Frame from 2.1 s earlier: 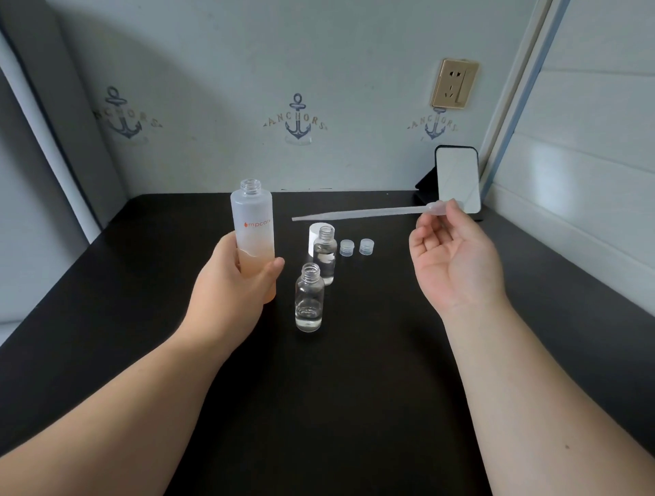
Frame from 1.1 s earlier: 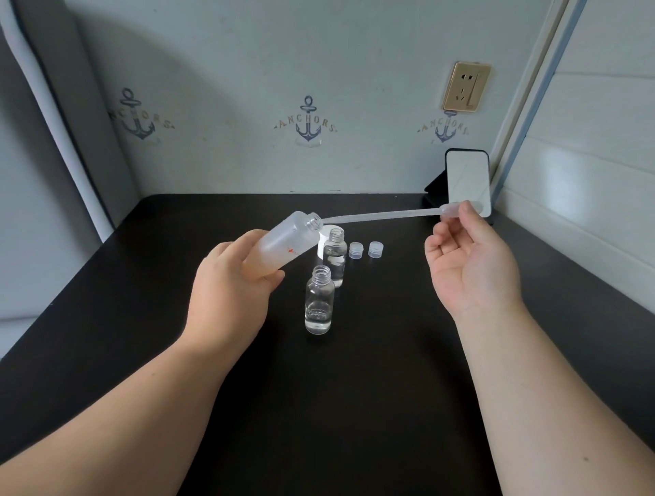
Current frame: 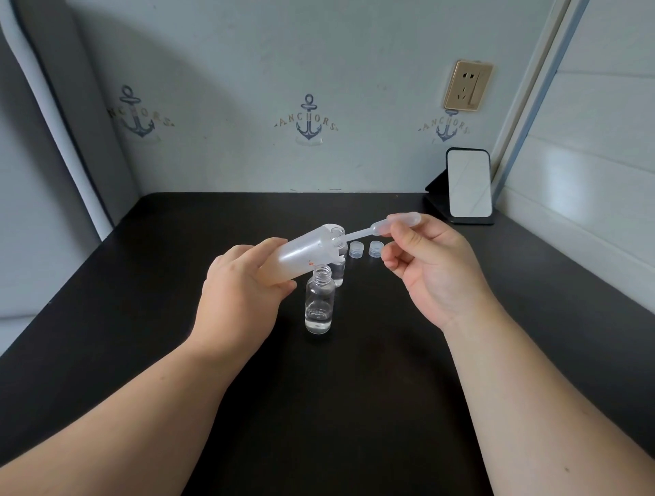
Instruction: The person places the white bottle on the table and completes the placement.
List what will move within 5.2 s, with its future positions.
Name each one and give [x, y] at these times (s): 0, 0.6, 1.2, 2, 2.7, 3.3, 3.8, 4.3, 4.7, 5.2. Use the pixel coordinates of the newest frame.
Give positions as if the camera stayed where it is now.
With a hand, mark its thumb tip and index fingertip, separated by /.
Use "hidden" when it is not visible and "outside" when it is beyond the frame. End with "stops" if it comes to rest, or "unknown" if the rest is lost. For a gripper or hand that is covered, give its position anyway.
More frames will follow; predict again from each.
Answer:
tall frosted white and orange bottle: [292, 260] [284, 256] [271, 239] [264, 245] stops
translucent plastic pipette: [350, 236] [384, 219] [399, 217] [404, 237] [403, 237] [402, 239] [401, 240] [402, 237] [403, 234] [394, 226]
left hand: [288, 278]/[287, 239] [283, 274]/[276, 235] [284, 258]/[272, 247] [250, 252]/[240, 223] [330, 309]/[324, 291] [332, 309]/[327, 279] [330, 308]/[327, 282] [332, 308]/[327, 293] [339, 313]/[329, 288] [258, 247]/[243, 232]
right hand: [393, 226]/[387, 224] [441, 207]/[435, 208] [455, 210]/[455, 212] [455, 211]/[451, 216] [453, 210]/[451, 212] [451, 210]/[448, 212] [449, 211]/[450, 212] [453, 215]/[449, 216] stops

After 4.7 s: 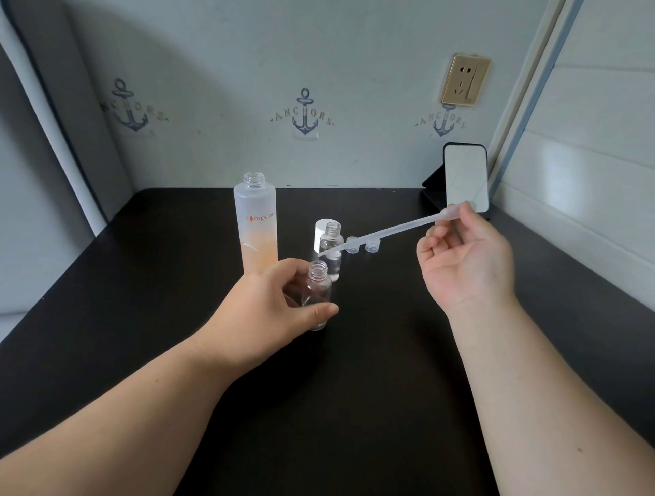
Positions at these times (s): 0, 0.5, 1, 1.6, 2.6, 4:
tall frosted white and orange bottle: [258, 239] [258, 239] [261, 239] [272, 238] [291, 256] [278, 247]
translucent plastic pipette: [399, 228] [390, 220] [384, 205] [395, 202] [347, 237] [392, 211]
left hand: [335, 307]/[325, 283] [253, 241]/[237, 226] [282, 246]/[264, 230] [282, 256]/[276, 231] [289, 275]/[286, 235] [280, 263]/[267, 225]
right hand: [452, 207]/[446, 210] [447, 208]/[444, 211] [443, 206]/[437, 206] [451, 200]/[449, 200] [382, 225]/[382, 224] [446, 204]/[441, 205]

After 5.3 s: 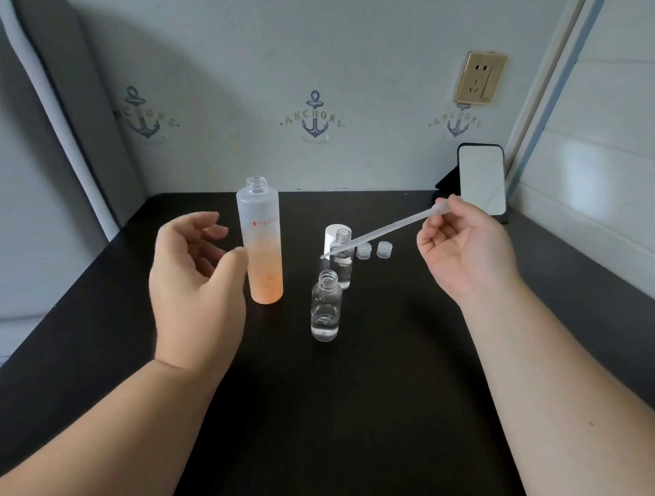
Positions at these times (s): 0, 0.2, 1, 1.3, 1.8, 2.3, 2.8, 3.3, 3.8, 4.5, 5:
tall frosted white and orange bottle: [262, 244] [262, 244] [262, 244] [262, 244] [262, 244] [262, 244] [262, 244] [262, 244] [262, 241] [275, 244] [291, 257]
translucent plastic pipette: [392, 227] [394, 227] [397, 226] [400, 223] [403, 224] [404, 225] [405, 219] [407, 213] [389, 201] [395, 191] [380, 217]
small clear bottle: [325, 308] [325, 308] [319, 297] [318, 294] [319, 296] [320, 295] [321, 293] [325, 299] stops
left hand: [239, 254]/[220, 215] [301, 272]/[289, 248] [327, 317]/[332, 288] [320, 316]/[334, 291] [323, 313]/[334, 266] [322, 314]/[330, 264] [327, 312]/[335, 279] [279, 290]/[299, 250] [285, 255]/[261, 234] [284, 262]/[280, 231] [286, 277]/[284, 234]
right hand: [440, 202]/[436, 201] [440, 201]/[439, 203] [447, 195]/[441, 199] [446, 192]/[445, 196] [450, 187]/[448, 192] [448, 189]/[450, 192] [453, 189]/[450, 191] [459, 190]/[451, 193] [448, 189]/[442, 193] [458, 180]/[453, 184] [421, 196]/[426, 197]

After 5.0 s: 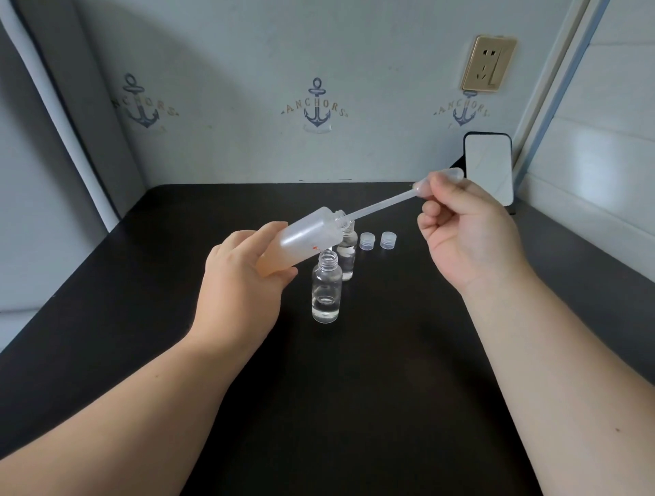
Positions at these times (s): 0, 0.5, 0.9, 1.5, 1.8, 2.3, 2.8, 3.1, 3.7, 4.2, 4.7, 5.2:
tall frosted white and orange bottle: [292, 246] [298, 248] [293, 247] [287, 241] [285, 238] [279, 226] [270, 232] stops
translucent plastic pipette: [384, 205] [348, 222] [364, 210] [400, 195] [405, 195] [409, 200] [407, 216] stops
left hand: [287, 267]/[285, 223] [293, 270]/[287, 220] [292, 266]/[282, 219] [285, 262]/[273, 217] [283, 259]/[268, 216] [290, 251]/[283, 227] [291, 245]/[264, 218] [263, 248]/[241, 205] [339, 291]/[329, 256] [333, 301]/[332, 271] [331, 301]/[331, 267] [335, 298]/[331, 263]
right hand: [427, 183]/[432, 183] [380, 209]/[375, 204] [406, 187]/[401, 191] [453, 177]/[445, 185] [461, 181]/[456, 188] [461, 185]/[461, 191] [456, 186]/[455, 195] [457, 185]/[455, 195] [459, 183]/[455, 193] [460, 178]/[458, 188] [456, 180]/[454, 185] [450, 178]/[458, 184]

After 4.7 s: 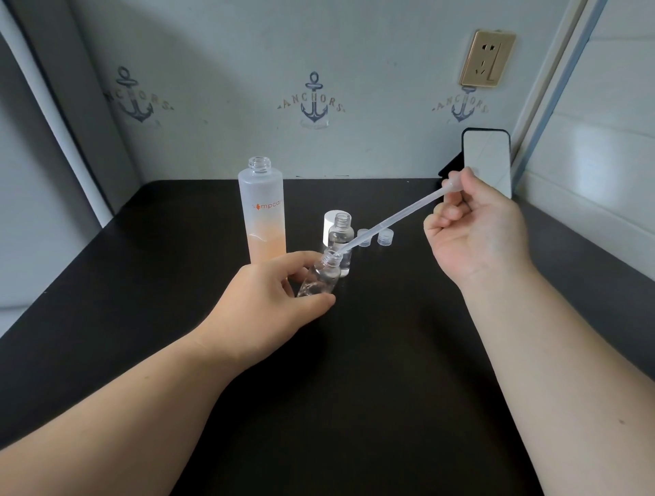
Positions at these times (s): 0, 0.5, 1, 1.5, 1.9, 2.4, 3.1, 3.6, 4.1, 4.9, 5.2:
tall frosted white and orange bottle: [265, 226] [265, 226] [265, 226] [265, 226] [264, 227] [275, 222] [286, 240] [293, 241] [291, 241] [281, 231] [279, 226]
translucent plastic pipette: [405, 212] [405, 212] [412, 201] [398, 201] [389, 198] [392, 172] [392, 193] [349, 212] [365, 203] [403, 188] [403, 182]
left hand: [327, 297]/[327, 263] [331, 294]/[327, 259] [331, 294]/[324, 271] [276, 246]/[289, 244] [289, 241]/[260, 211] [288, 245]/[277, 216] [283, 263]/[280, 222] [292, 263]/[284, 219] [288, 262]/[280, 219] [280, 253]/[267, 213] [281, 250]/[270, 215]
right hand: [454, 175]/[452, 180] [448, 173]/[456, 178] [465, 174]/[456, 175] [446, 177]/[438, 181] [443, 178]/[439, 187] [457, 168]/[454, 174] [437, 173]/[438, 175] [391, 191]/[383, 189] [405, 180]/[400, 185] [459, 173]/[450, 182] [466, 175]/[457, 183]

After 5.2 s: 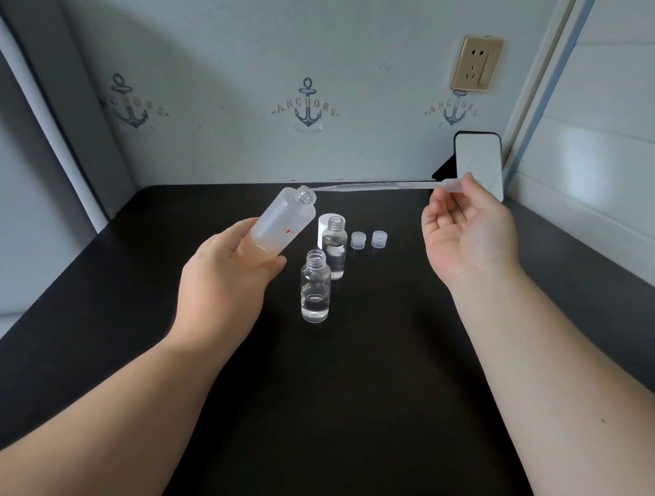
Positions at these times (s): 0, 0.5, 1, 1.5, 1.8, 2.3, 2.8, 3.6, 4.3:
tall frosted white and orange bottle: [272, 230] [254, 229] stops
translucent plastic pipette: [394, 185] [403, 211] [396, 216] [394, 218] [395, 215] [396, 217] [396, 215] [395, 214] [383, 193]
left hand: [275, 254]/[264, 219] [274, 241]/[249, 223] [250, 250]/[233, 209] [312, 281]/[308, 256] [326, 302]/[316, 263] [324, 302]/[322, 266] [323, 302]/[322, 266] [325, 300]/[320, 271] [235, 252]/[238, 231]
right hand: [456, 178]/[447, 186] [453, 183]/[448, 187] [447, 185]/[446, 191] [446, 183]/[444, 192] [447, 178]/[444, 190] stops

